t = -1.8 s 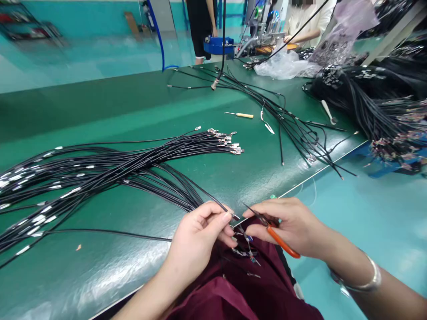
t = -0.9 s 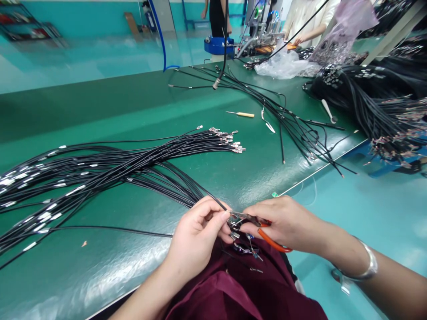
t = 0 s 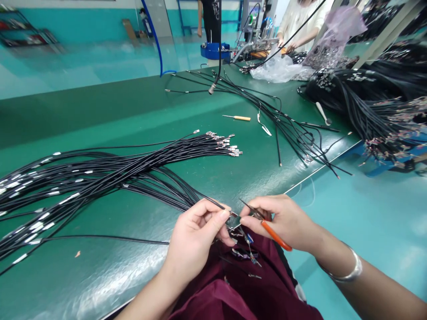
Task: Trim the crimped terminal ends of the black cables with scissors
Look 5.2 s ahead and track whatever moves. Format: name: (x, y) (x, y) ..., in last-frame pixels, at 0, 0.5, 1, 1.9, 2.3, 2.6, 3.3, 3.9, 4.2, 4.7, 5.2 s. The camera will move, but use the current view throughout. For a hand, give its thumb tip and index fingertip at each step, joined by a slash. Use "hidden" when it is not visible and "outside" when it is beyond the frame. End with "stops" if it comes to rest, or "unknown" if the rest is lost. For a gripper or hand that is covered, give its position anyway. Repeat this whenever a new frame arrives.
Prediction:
orange-handled scissors: (266, 225) (260, 233) (258, 233) (269, 201) (280, 236) (275, 230) (274, 228) (278, 232) (273, 229) (274, 206) (266, 188)
black cable with metal terminal: (215, 202) (213, 205) (213, 205) (222, 193) (224, 196) (222, 197) (222, 196) (222, 197) (222, 197) (224, 192) (231, 184)
left hand: (228, 211)/(227, 218) (227, 214)/(225, 223) (228, 214)/(226, 223) (233, 198)/(237, 202) (234, 199)/(236, 204) (236, 199)/(236, 204) (235, 200)/(235, 204) (234, 201)/(235, 205) (235, 200)/(235, 205) (233, 195)/(234, 191) (234, 198)/(243, 180)
right hand: (243, 220)/(245, 222) (242, 226)/(249, 232) (241, 226)/(248, 232) (251, 195)/(247, 196) (255, 237)/(254, 251) (244, 233)/(248, 245) (242, 229)/(249, 242) (247, 233)/(254, 245) (242, 230)/(249, 244) (250, 202)/(251, 192) (241, 179)/(243, 172)

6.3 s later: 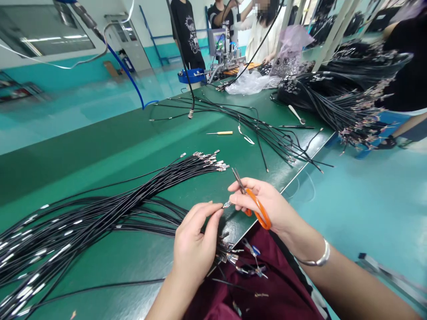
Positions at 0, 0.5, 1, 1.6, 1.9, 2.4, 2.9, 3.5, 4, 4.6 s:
orange-handled scissors: (252, 199) (254, 202) (260, 228) (226, 172) (227, 173) (225, 166) (230, 158) (249, 198) (248, 214) (239, 190)
black cable with metal terminal: (222, 207) (224, 209) (226, 236) hidden hidden hidden hidden hidden hidden hidden
black cable with metal terminal: hidden hidden hidden hidden hidden (206, 173) (212, 182) (214, 197) (208, 208) (205, 192)
left hand: (218, 213)/(224, 210) (220, 215)/(228, 214) (223, 236)/(230, 239) (219, 202)/(225, 202) (216, 195)/(219, 197) (199, 181)/(204, 181) (199, 184)/(202, 179) (204, 198)/(205, 191) (215, 211)/(216, 207) (206, 205)/(205, 192)
right hand: (229, 199)/(231, 192) (232, 202)/(232, 196) (240, 225)/(238, 221) (221, 171)/(218, 167) (222, 170)/(219, 167) (220, 161)/(217, 159) (222, 153)/(222, 151) (229, 197)/(232, 189) (227, 213)/(230, 204) (221, 187)/(221, 179)

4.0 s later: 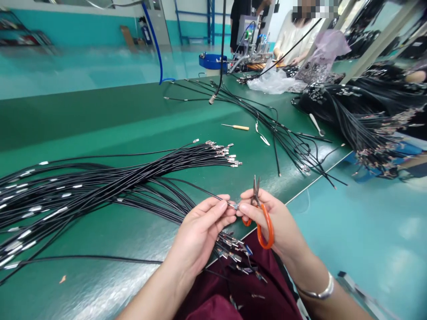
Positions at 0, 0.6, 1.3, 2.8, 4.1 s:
orange-handled scissors: (260, 213) (260, 188) (251, 186) (254, 255) (252, 254)
black cable with metal terminal: (219, 198) (224, 181) (217, 186) (212, 219) (211, 219)
left hand: (227, 203)/(229, 199) (221, 195)/(223, 181) (223, 191)/(223, 188) (224, 234)/(228, 248) (222, 234)/(226, 246)
right hand: (239, 208)/(241, 199) (242, 180)/(242, 171) (227, 181)/(228, 172) (233, 259)/(236, 249) (232, 256)/(238, 251)

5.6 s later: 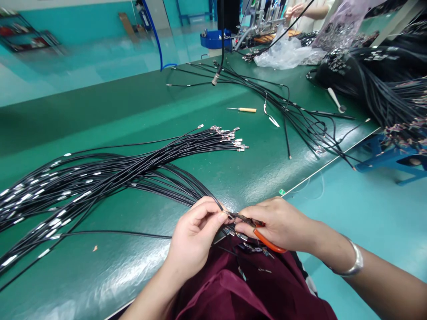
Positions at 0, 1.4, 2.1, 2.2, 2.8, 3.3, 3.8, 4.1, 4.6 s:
orange-handled scissors: (258, 230) (277, 220) (276, 220) (276, 220) (275, 219) (272, 218) (276, 200) (273, 192) (269, 194)
black cable with metal terminal: (216, 199) (225, 183) (224, 184) (224, 184) (225, 184) (224, 184) (224, 182) (224, 180) (230, 189)
left hand: (227, 213)/(230, 223) (236, 188)/(238, 190) (235, 188)/(237, 192) (236, 187)/(236, 192) (235, 188)/(235, 193) (236, 189)/(235, 195) (234, 187)/(236, 189) (234, 195)/(238, 194) (235, 193)/(245, 190)
right hand: (238, 227)/(248, 232) (247, 216)/(250, 231) (248, 216)/(250, 232) (248, 216)/(251, 232) (247, 216)/(250, 230) (244, 217)/(251, 231) (249, 196)/(251, 190) (247, 184)/(250, 179) (244, 188)/(246, 180)

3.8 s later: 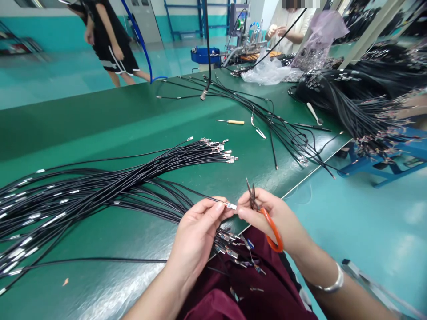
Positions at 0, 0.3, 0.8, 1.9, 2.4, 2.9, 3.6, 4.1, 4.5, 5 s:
orange-handled scissors: (265, 216) (261, 208) (258, 210) (257, 207) (259, 207) (256, 208) (241, 169) (236, 171) stops
black cable with metal terminal: (214, 199) (214, 197) (220, 207) (219, 203) (219, 204) (216, 229) (220, 207) stops
black cable with metal terminal: hidden hidden hidden hidden hidden hidden (218, 167) (209, 175) (205, 176) (207, 178)
left hand: (224, 204)/(226, 206) (225, 212)/(229, 210) (225, 210)/(234, 207) (222, 210)/(228, 207) (220, 208)/(225, 197) (216, 231)/(222, 234) (215, 179)/(221, 173) (209, 182)/(214, 177) (206, 184)/(209, 179) (209, 184)/(213, 177)
right hand: (239, 212)/(241, 206) (237, 200)/(240, 194) (234, 205)/(236, 197) (234, 203)/(235, 194) (234, 201)/(236, 193) (244, 200)/(239, 198) (230, 166)/(231, 161) (215, 169)/(219, 159) (210, 168)/(214, 159) (212, 171)/(216, 160)

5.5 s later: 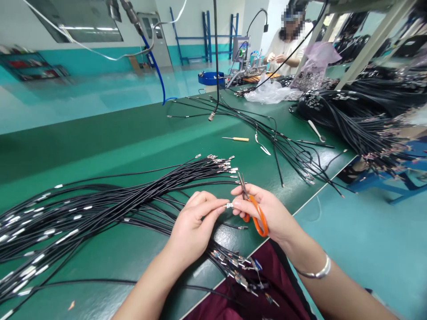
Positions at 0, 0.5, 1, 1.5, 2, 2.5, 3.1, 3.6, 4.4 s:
orange-handled scissors: (254, 206) (268, 238) (266, 238) (265, 237) (265, 238) (274, 241) (271, 231) (261, 236) (261, 235)
black cable with metal terminal: (225, 205) (228, 215) (227, 216) (227, 216) (227, 215) (227, 214) (227, 218) (225, 225) (225, 226)
left hand: (222, 207)/(233, 205) (225, 214)/(234, 217) (226, 215)/(233, 218) (226, 215)/(234, 218) (226, 214)/(233, 217) (225, 213)/(234, 216) (226, 217)/(230, 221) (225, 223)/(229, 230) (226, 225)/(230, 231)
right hand: (233, 201)/(233, 194) (246, 233)/(246, 254) (242, 233)/(242, 252) (243, 233)/(242, 251) (241, 236)/(240, 250) (250, 239)/(251, 256) (249, 234)/(251, 228) (245, 236)/(247, 233) (244, 238)/(249, 233)

